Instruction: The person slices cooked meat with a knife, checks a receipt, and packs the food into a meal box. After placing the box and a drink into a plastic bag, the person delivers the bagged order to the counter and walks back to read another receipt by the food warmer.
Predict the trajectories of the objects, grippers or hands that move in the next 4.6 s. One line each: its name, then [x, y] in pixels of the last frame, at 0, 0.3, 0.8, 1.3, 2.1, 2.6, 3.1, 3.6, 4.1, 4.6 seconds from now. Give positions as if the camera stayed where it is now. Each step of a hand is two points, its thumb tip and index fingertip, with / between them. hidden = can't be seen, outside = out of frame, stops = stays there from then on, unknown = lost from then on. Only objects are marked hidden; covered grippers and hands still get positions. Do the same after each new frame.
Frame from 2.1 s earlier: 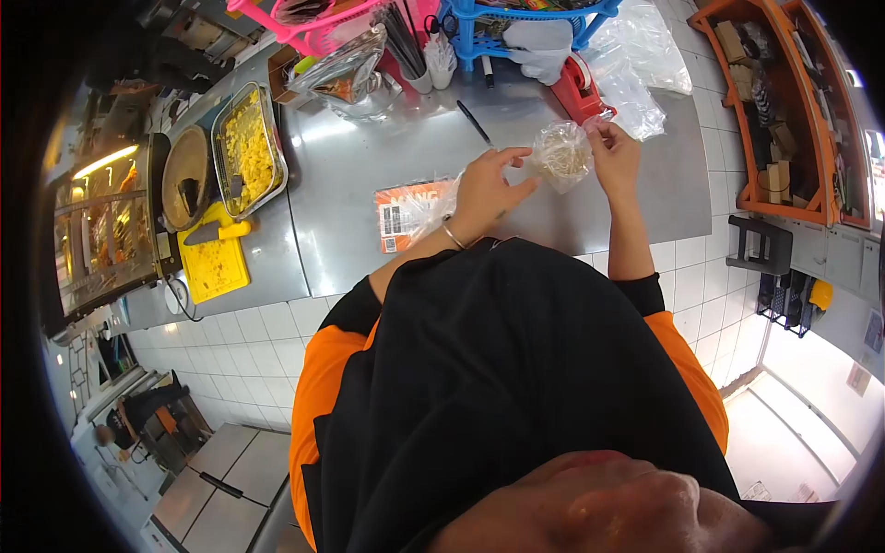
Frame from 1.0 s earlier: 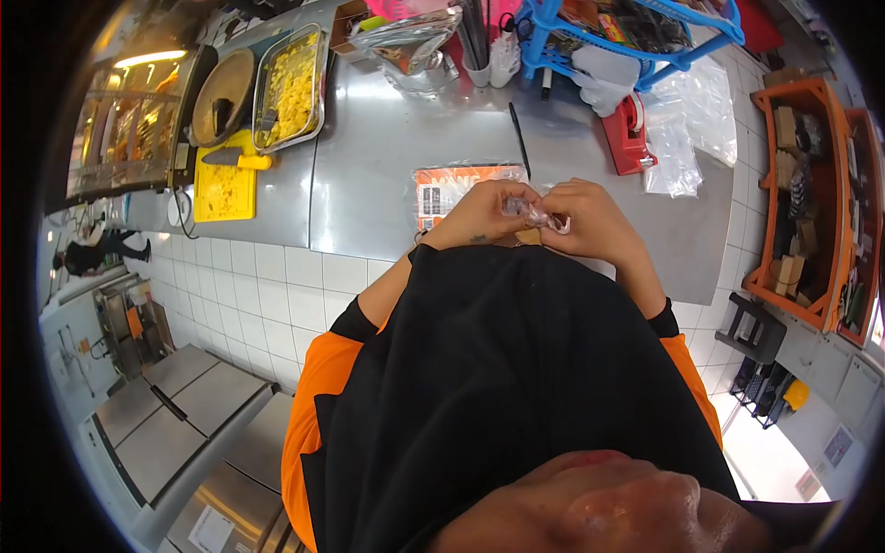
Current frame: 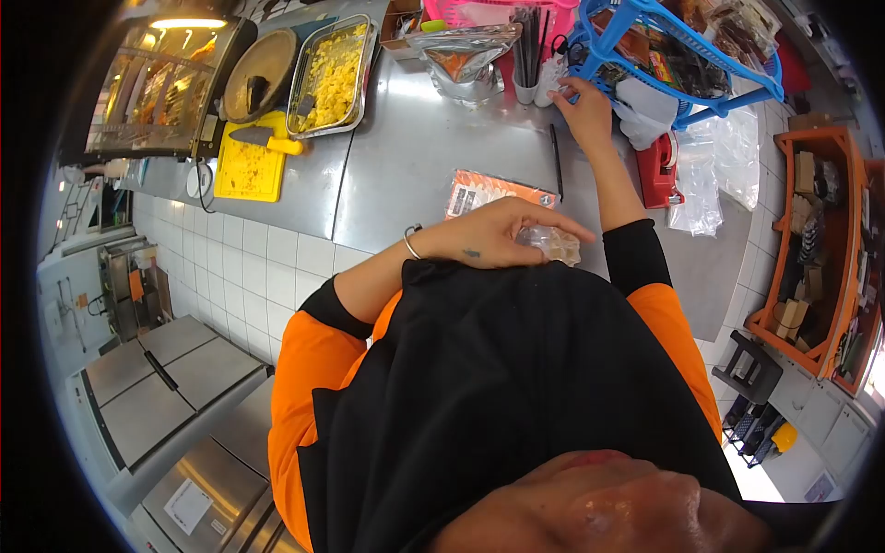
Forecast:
orange meal box in a clear plastic bag: [495, 195] [495, 195] [489, 222] [503, 225] [503, 218] [501, 221] [493, 228] [505, 226] [509, 232] [507, 218]
cup of yellow drink in a clear plastic bag: [560, 246] [566, 243] [578, 206] [578, 215] [574, 216] [571, 213] [572, 214] [578, 205] [583, 196] [589, 187]
thin white cable tie: hidden hidden [611, 201] [601, 211] [583, 194] hidden hidden hidden hidden [584, 194]
left hand: [536, 259]/[593, 218] [515, 231]/[566, 180] [521, 198]/[559, 141] [555, 207]/[564, 126] [549, 199]/[542, 129] [541, 197]/[533, 130] [504, 185]/[543, 155] [546, 190]/[551, 123] [551, 201]/[567, 150] [579, 200]/[581, 190]
right hand: [555, 88]/[559, 86] [562, 88]/[566, 85] [634, 198]/[637, 192] [629, 212]/[631, 205] [601, 200]/[601, 185] [595, 194]/[593, 185] [581, 197]/[580, 187] [566, 213]/[552, 191] [575, 205]/[571, 201] [585, 196]/[601, 177]

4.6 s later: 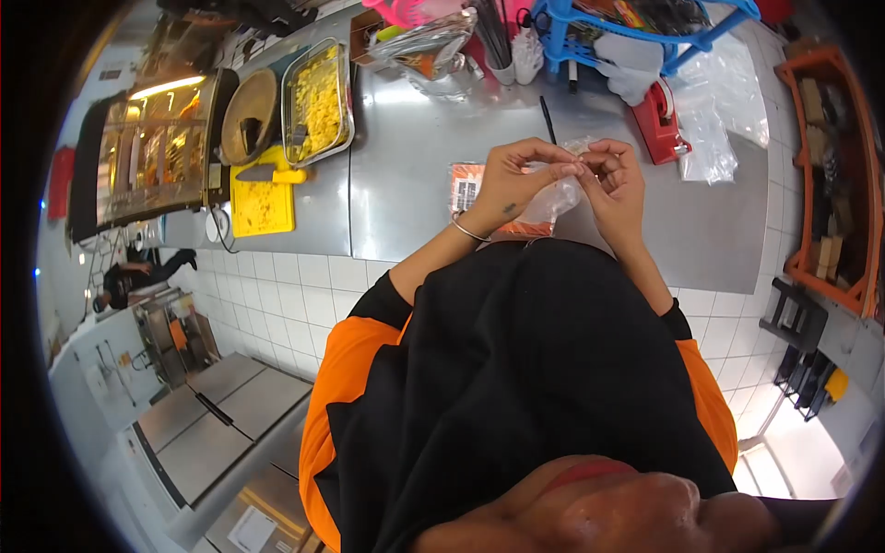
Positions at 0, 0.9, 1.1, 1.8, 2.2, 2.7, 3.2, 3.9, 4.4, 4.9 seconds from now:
left hand: [571, 169]/[572, 158] [561, 168]/[565, 157] [559, 168]/[561, 159] [563, 167]/[562, 157] [565, 169]/[563, 160] [565, 169]/[565, 158] [566, 167]/[564, 158] [566, 167]/[562, 158] [567, 173]/[560, 170] [543, 181]/[541, 163]
right hand: [578, 163]/[591, 140] [580, 166]/[581, 156] [576, 171]/[576, 160] [584, 167]/[584, 158] [579, 166]/[580, 156] [580, 165]/[580, 155] [579, 163]/[580, 153] [576, 165]/[578, 148] [580, 172]/[579, 158] [562, 203]/[557, 169]

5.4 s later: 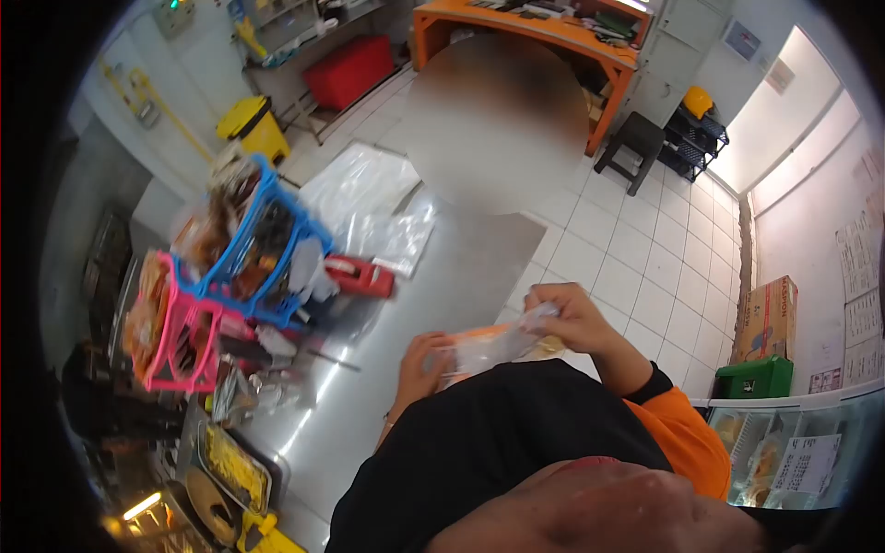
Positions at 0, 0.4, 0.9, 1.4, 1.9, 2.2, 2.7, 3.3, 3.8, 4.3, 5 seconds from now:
orange meal box in a clear plastic bag: [477, 351] [622, 197] [580, 126] [575, 61] outside outside outside outside outside hidden hidden
cup of yellow drink in a clear plastic bag: [549, 341] [600, 203] [620, 123] [563, 36] outside outside outside outside outside outside hidden
thin white cable tie: hidden hidden [625, 90] [584, 30] hidden hidden hidden hidden hidden hidden hidden
left hand: [446, 352]/[443, 336] [581, 186]/[604, 196] [563, 109]/[556, 115] [578, 42]/[576, 40] outside outside [442, 9]/[437, 6] [442, 3]/[434, 1] [443, 5]/[435, 2] [454, 2]/outside [587, 96]/[586, 105]
right hand: [525, 330]/[533, 324] [693, 141]/[689, 149] [619, 93]/[622, 97] [581, 33]/[580, 34] outside outside outside outside outside [498, 80]/[502, 82] outside

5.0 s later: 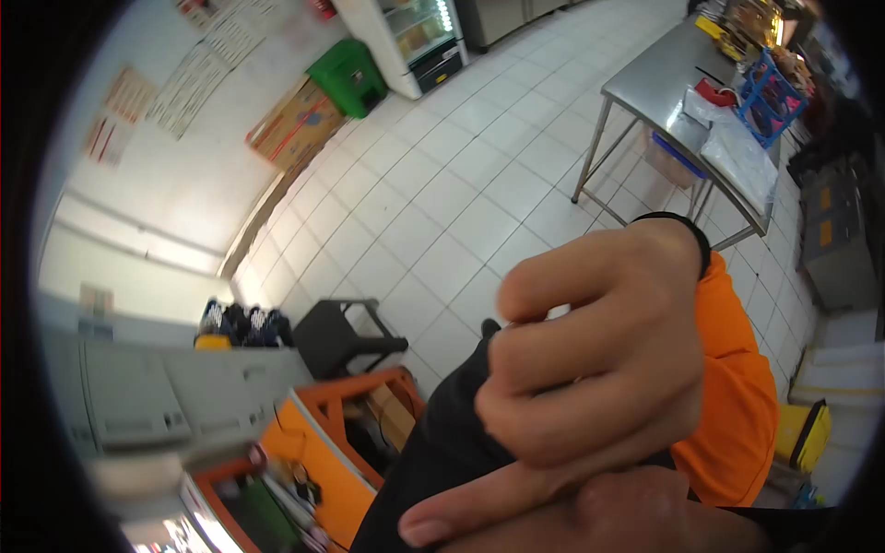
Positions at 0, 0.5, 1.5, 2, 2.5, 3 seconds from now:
left hand: [409, 383]/[411, 381] [380, 139]/[384, 145] outside outside outside outside
right hand: [499, 435]/[467, 458] [563, 11]/[554, 7] [651, 2]/[648, 3] outside outside outside

